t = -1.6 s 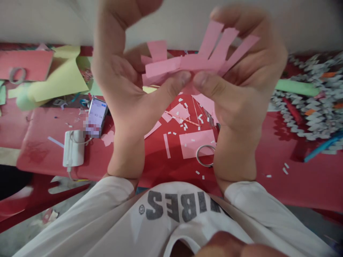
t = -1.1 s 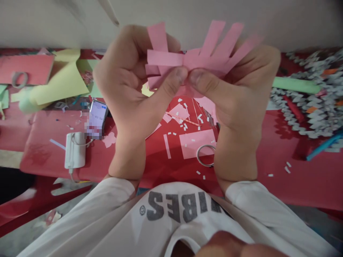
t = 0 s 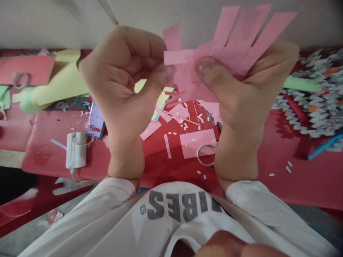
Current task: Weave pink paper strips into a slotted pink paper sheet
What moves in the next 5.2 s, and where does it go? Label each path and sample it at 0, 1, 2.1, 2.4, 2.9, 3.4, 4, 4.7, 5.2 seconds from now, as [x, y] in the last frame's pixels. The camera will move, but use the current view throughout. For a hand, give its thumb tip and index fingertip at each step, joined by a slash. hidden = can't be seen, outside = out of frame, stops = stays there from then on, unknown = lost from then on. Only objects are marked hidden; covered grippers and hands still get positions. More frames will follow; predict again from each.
pink woven paper with fringed strips: [206, 63] [206, 80] [208, 78] [213, 79] [226, 92] [230, 94] [228, 92] [227, 94] [233, 82]
left hand: [183, 61]/[178, 51] [200, 93]/[206, 60] [198, 66]/[190, 85] [202, 73]/[209, 77] [206, 75]/[219, 76] [210, 83]/[228, 71] [204, 83]/[216, 89] [196, 88]/[209, 96] [211, 83]/[223, 83]
right hand: [198, 66]/[212, 82] [208, 79]/[200, 74] [197, 84]/[207, 97] [193, 97]/[217, 98] [207, 109]/[219, 98] [206, 105]/[218, 100] [201, 107]/[216, 98] unknown

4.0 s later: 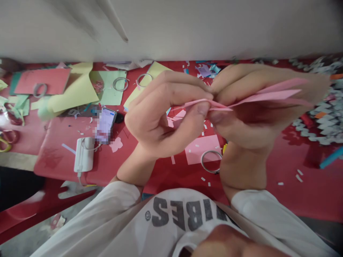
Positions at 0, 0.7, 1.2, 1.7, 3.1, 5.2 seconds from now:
pink woven paper with fringed strips: [228, 107] [227, 110] [232, 99] [224, 85] [214, 111] hidden
left hand: [206, 99]/[217, 105] [200, 103]/[211, 110] [213, 101]/[223, 101] [177, 105]/[195, 94] [203, 105]/[209, 105] unknown
right hand: [204, 120]/[217, 110] [206, 107]/[220, 94] [213, 105]/[237, 112] [234, 87]/[238, 96] unknown

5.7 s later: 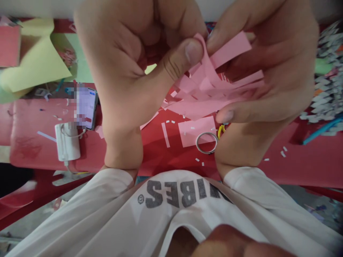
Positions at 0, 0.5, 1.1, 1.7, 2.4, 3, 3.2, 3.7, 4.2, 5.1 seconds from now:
pink woven paper with fringed strips: hidden [186, 19] hidden [184, 117] [184, 113] [186, 117] [187, 118] [187, 118] [186, 119] [184, 118]

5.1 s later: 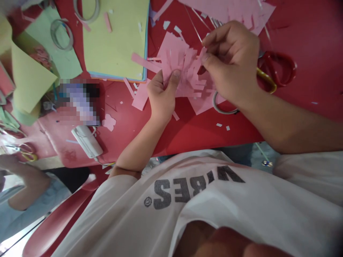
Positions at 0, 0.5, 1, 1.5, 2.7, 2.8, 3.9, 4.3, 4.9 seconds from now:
pink woven paper with fringed strips: [183, 71] [182, 71] [181, 73] [181, 74] [183, 77] [183, 77] [184, 94] [185, 91] [184, 89]
left hand: [178, 72]/[178, 72] [184, 76]/[176, 72] [185, 79]/[176, 72] [186, 78]/[176, 70] [190, 82]/[178, 67] [191, 96]/[167, 54] [186, 92]/[187, 68] [181, 79]/[179, 74] [179, 78]/[174, 74]
right hand: [204, 59]/[205, 46] [195, 69]/[197, 61] [199, 71]/[192, 69] [209, 69]/[189, 67] [206, 71]/[192, 78] [206, 73]/[192, 79] [199, 83]/[190, 87] [192, 91]/[186, 84] [192, 94]/[185, 82]

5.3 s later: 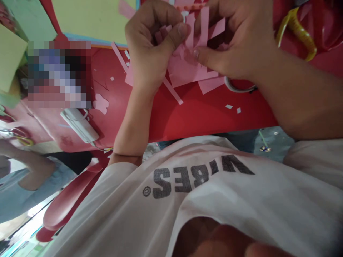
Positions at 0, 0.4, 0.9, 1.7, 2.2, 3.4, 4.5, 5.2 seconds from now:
pink woven paper with fringed strips: [189, 51] [190, 52] [190, 54] [191, 54] [191, 49] [192, 48] [192, 42] [191, 45]
left hand: [183, 25]/[179, 24] [185, 26]/[181, 24] [185, 39]/[180, 28] [193, 49]/[189, 25] [184, 52]/[182, 19] [189, 37]/[188, 26] [187, 35]/[192, 9] [191, 28]/[195, 17]
right hand: [197, 54]/[193, 42] [201, 46]/[199, 41] [200, 49]/[198, 45] [202, 53]/[196, 46] [200, 51]/[198, 42] [204, 50]/[194, 35] [205, 43]/[201, 34] [202, 46]/[200, 41]

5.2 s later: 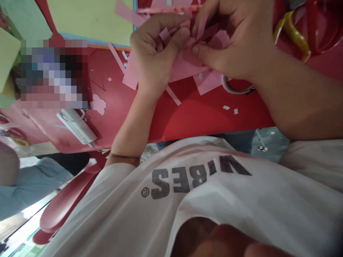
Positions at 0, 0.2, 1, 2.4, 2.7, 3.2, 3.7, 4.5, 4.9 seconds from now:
pink woven paper with fringed strips: [189, 47] [187, 43] [191, 28] [192, 27] [194, 30] [194, 29] [192, 28] [194, 13] [196, 13]
left hand: [188, 31]/[192, 20] [162, 4]/outside [183, 28]/outside [192, 37]/[190, 26] [193, 31]/[186, 27] [195, 33]/[186, 30] [194, 30]/[189, 31] outside [179, 20]/[176, 23]
right hand: [199, 49]/[197, 44] [198, 45]/[201, 38] [212, 27]/[205, 19] [205, 25]/[209, 20] [206, 27]/[208, 19] [205, 29]/[208, 23] [209, 33]/outside [222, 8]/outside outside

